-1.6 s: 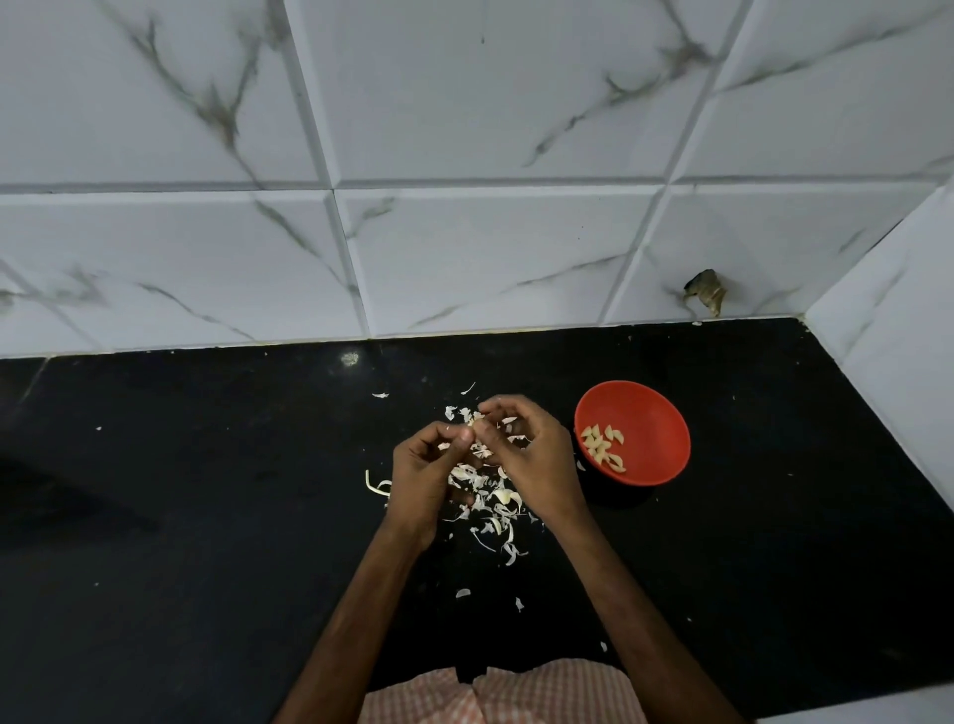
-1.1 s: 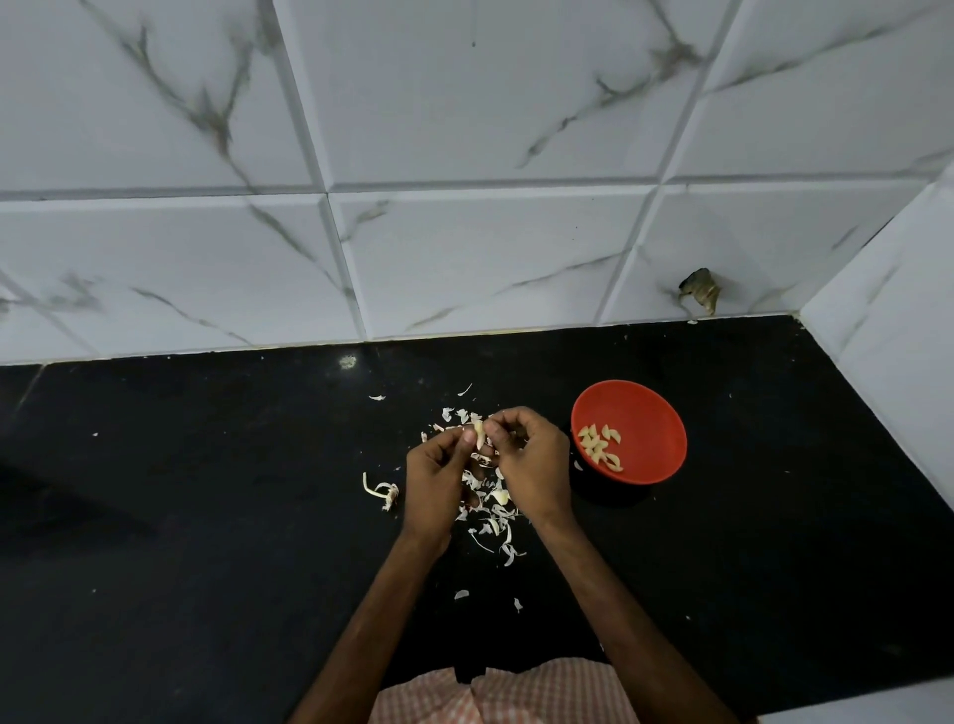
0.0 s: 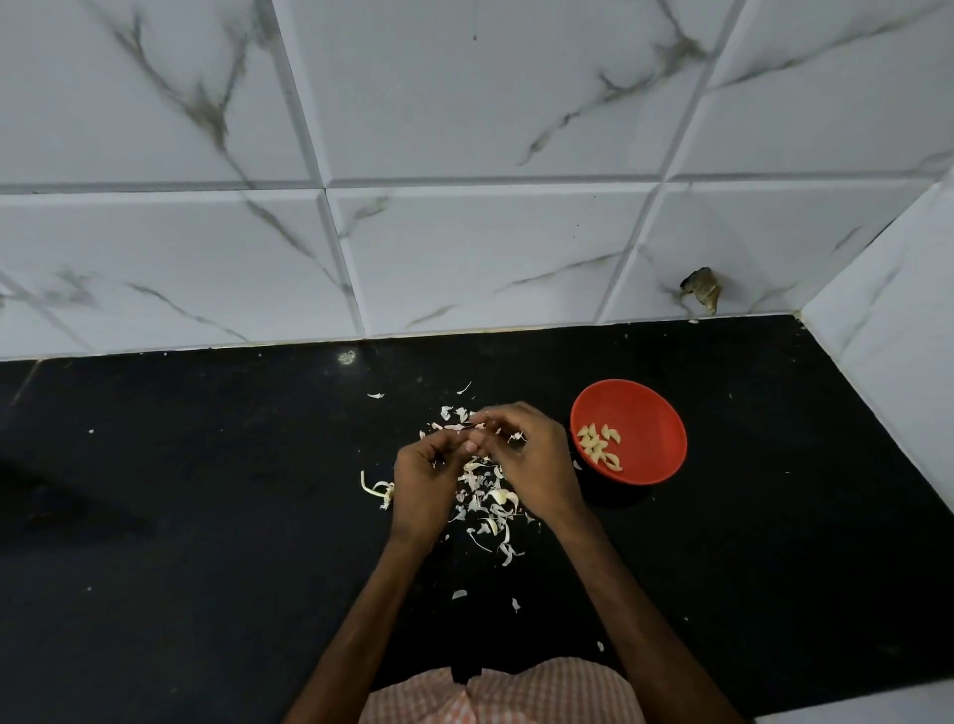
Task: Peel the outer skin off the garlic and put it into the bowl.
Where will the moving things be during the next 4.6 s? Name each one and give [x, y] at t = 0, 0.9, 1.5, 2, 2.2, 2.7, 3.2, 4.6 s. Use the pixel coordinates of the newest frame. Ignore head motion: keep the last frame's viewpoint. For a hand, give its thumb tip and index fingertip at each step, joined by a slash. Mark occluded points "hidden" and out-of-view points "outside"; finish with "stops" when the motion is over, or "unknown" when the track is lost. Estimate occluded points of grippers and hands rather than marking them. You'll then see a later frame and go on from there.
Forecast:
garlic clove: [474, 428] hidden hidden [466, 424] [463, 419] [466, 438] [489, 442] [496, 431]
left hand: [474, 442]/[483, 437] [454, 418]/[481, 440] [463, 415]/[472, 446] [455, 412]/[468, 451] [465, 415]/[487, 449] [450, 416]/[462, 438] [466, 448]/[472, 444] [496, 433]/[495, 428]
right hand: [475, 432]/[475, 420] [460, 423]/[461, 424] [471, 413]/[468, 447] [467, 423]/[469, 420] [479, 418]/[473, 425] [468, 419]/[455, 459] [485, 454]/[488, 435] [510, 423]/[505, 427]

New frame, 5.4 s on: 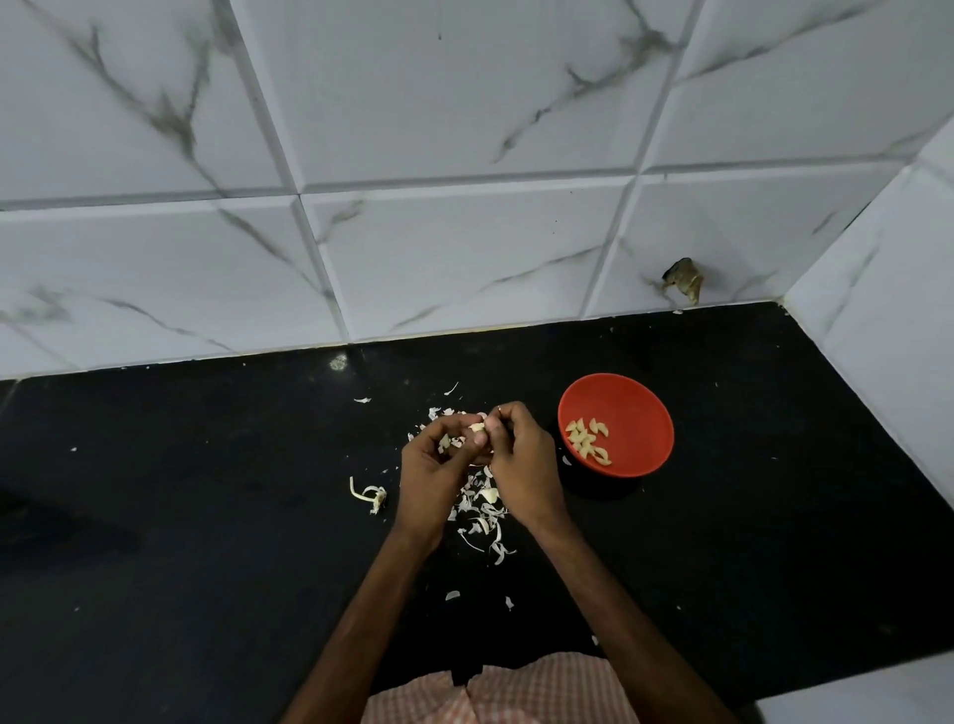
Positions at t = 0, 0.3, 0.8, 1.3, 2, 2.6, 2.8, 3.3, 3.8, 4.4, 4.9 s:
garlic clove: [477, 427] [468, 427] [467, 432] [469, 440] [468, 438] [468, 428] [469, 428] [463, 427] [437, 422] [474, 446] [522, 441]
left hand: [483, 435]/[484, 420] [465, 432]/[469, 428] [460, 422]/[468, 444] [465, 428]/[475, 452] [465, 432]/[475, 450] [460, 428]/[476, 422] [463, 434]/[476, 421] [465, 439]/[472, 426] [440, 426]/[445, 435] [482, 457]/[474, 450] [518, 433]/[522, 443]
right hand: [492, 417]/[488, 422] [489, 413]/[486, 415] [466, 436]/[476, 415] [474, 442]/[474, 422] [475, 436]/[471, 413] [483, 432]/[474, 405] [484, 430]/[477, 408] [476, 431]/[471, 407] [479, 419]/[471, 424] [475, 419]/[446, 431] [561, 421]/[518, 407]

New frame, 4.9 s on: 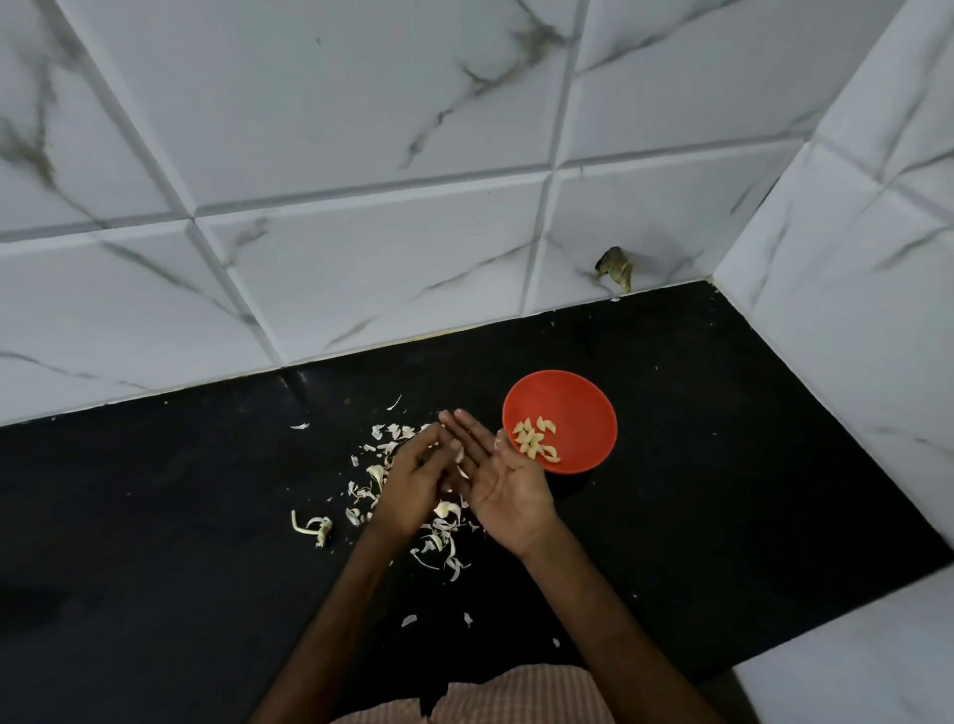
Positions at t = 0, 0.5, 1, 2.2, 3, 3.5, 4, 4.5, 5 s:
garlic clove: [459, 455] [454, 436] [458, 435] [409, 457] [398, 458] [403, 446] [410, 461] [419, 488] [447, 495]
left hand: [454, 448]/[458, 459] [446, 432]/[448, 448] [444, 424]/[462, 442] [401, 451]/[433, 441] [390, 447]/[404, 479] [399, 450]/[420, 467] [416, 471]/[408, 493] [414, 488]/[404, 514] [437, 504]/[435, 530]
right hand: [497, 430]/[453, 420] [454, 449]/[461, 431] [465, 439]/[458, 423] [415, 458]/[414, 457] [420, 453]/[407, 457] [421, 434]/[405, 428] [416, 462]/[408, 465] [433, 486]/[427, 486] [457, 472]/[452, 491]

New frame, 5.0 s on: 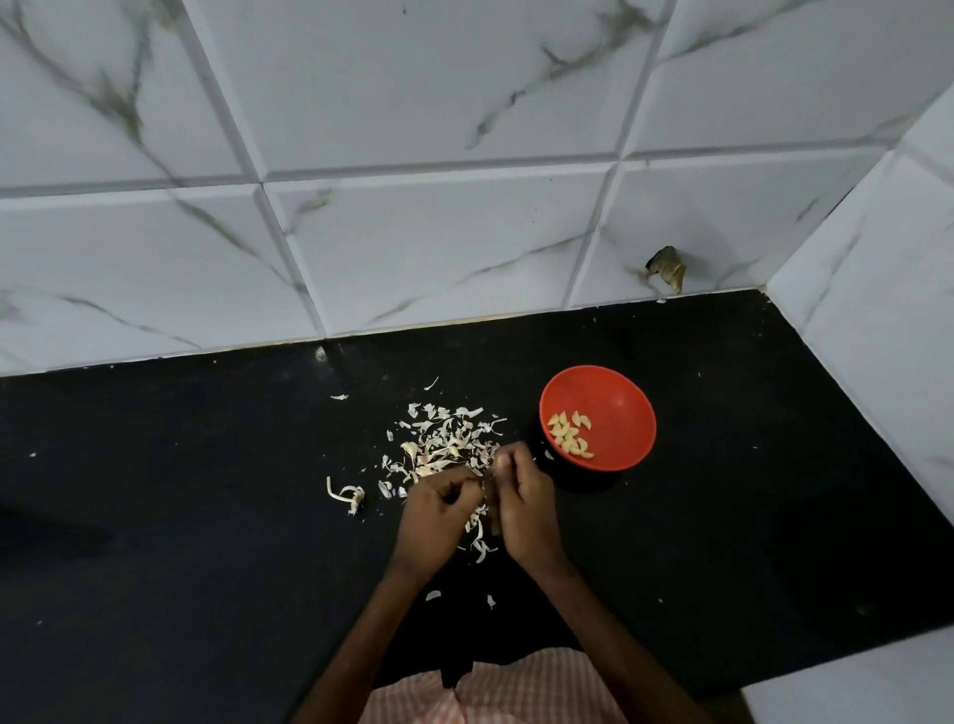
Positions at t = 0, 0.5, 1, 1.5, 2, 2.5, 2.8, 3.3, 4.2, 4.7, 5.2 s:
garlic clove: [486, 476] [578, 428] hidden hidden hidden hidden hidden hidden hidden hidden hidden
garlic clove: hidden hidden hidden [428, 490] [442, 483] [443, 478] [454, 476] [463, 472] [465, 466] stops
left hand: [477, 484]/[473, 508] [466, 476]/[460, 469] [458, 500]/[459, 488] [435, 493]/[437, 488] [460, 493]/[448, 481] [444, 480]/[443, 484] [454, 481]/[453, 480] [457, 479]/[460, 476] [450, 463]/[480, 479] [466, 466]/[465, 474] [463, 463]/[465, 473]
right hand: [497, 455]/[490, 472] [588, 426]/[581, 416] [485, 495]/[478, 471] [472, 493]/[478, 476] [478, 475]/[474, 470] [474, 489]/[474, 470] [469, 476]/[456, 463] [467, 476]/[465, 469] [456, 469]/[456, 467] [467, 431]/[464, 481] [467, 440]/[461, 441]

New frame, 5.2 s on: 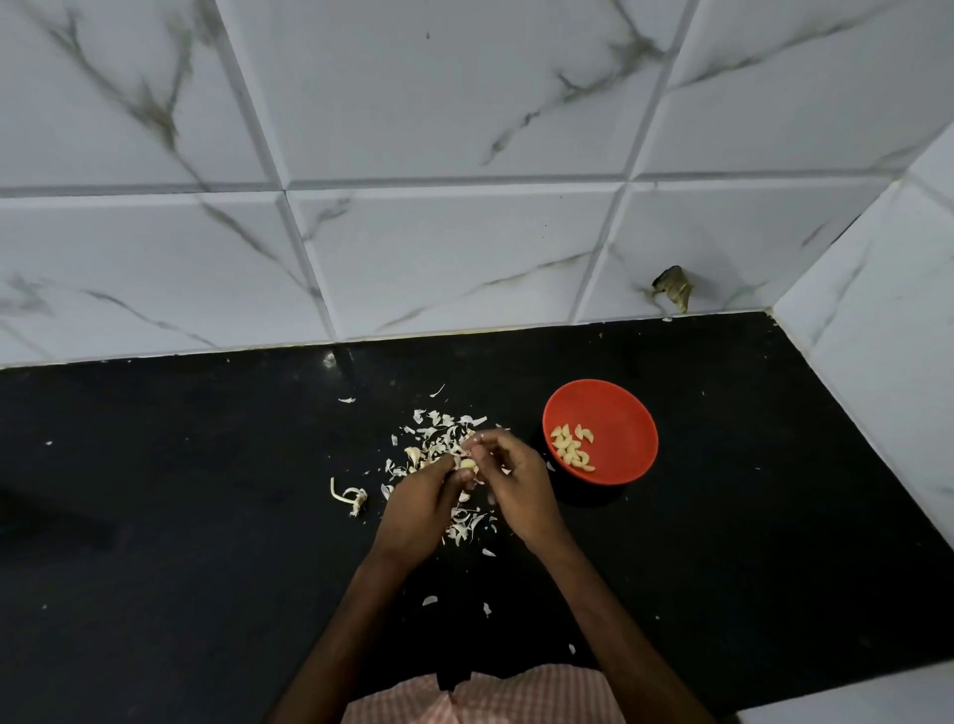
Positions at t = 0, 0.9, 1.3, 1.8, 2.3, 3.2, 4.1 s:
garlic clove: [468, 466] [471, 472] [466, 465] [483, 465] [582, 444] [511, 450] [521, 449]
left hand: [465, 469]/[468, 479] [469, 481]/[475, 486] [473, 476]/[482, 479] [481, 468]/[491, 494] [499, 449]/[493, 490] [516, 450]/[502, 459] [494, 437]/[491, 468]
right hand: [470, 446]/[465, 447] [475, 458]/[474, 466] [475, 455]/[473, 448] [493, 458]/[482, 458] [585, 442]/[576, 433] [522, 444]/[513, 444] [523, 438]/[524, 444]

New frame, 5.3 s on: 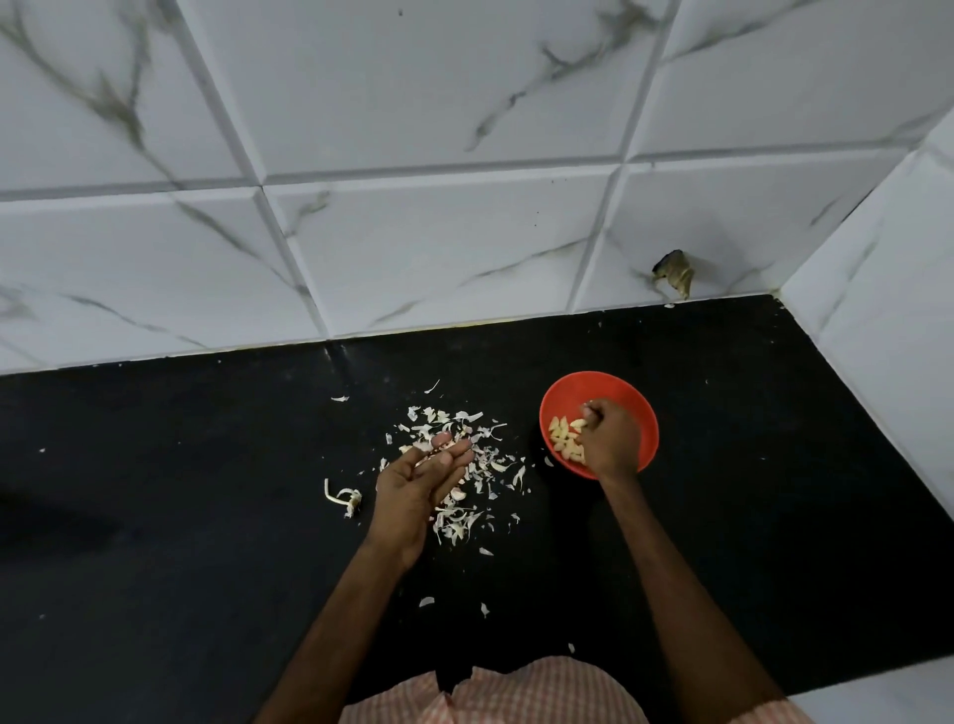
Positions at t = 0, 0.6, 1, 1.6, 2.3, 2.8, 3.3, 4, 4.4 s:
garlic clove: [583, 422] [493, 465] [562, 440] hidden hidden hidden hidden hidden hidden
left hand: [446, 456]/[450, 439] [474, 439]/[486, 411] [423, 461]/[431, 484] [431, 494]/[424, 501] [453, 492]/[448, 459] [452, 484]/[462, 513] [457, 486]/[479, 514] [462, 476]/[471, 511] [457, 466]/[472, 499]
right hand: [587, 412]/[584, 408] [529, 438]/[479, 433] [589, 408]/[548, 403] [455, 504]/[450, 483] [464, 480]/[460, 480] [464, 472]/[467, 478] [451, 460]/[470, 489] [480, 453]/[475, 502] [474, 444]/[468, 487]

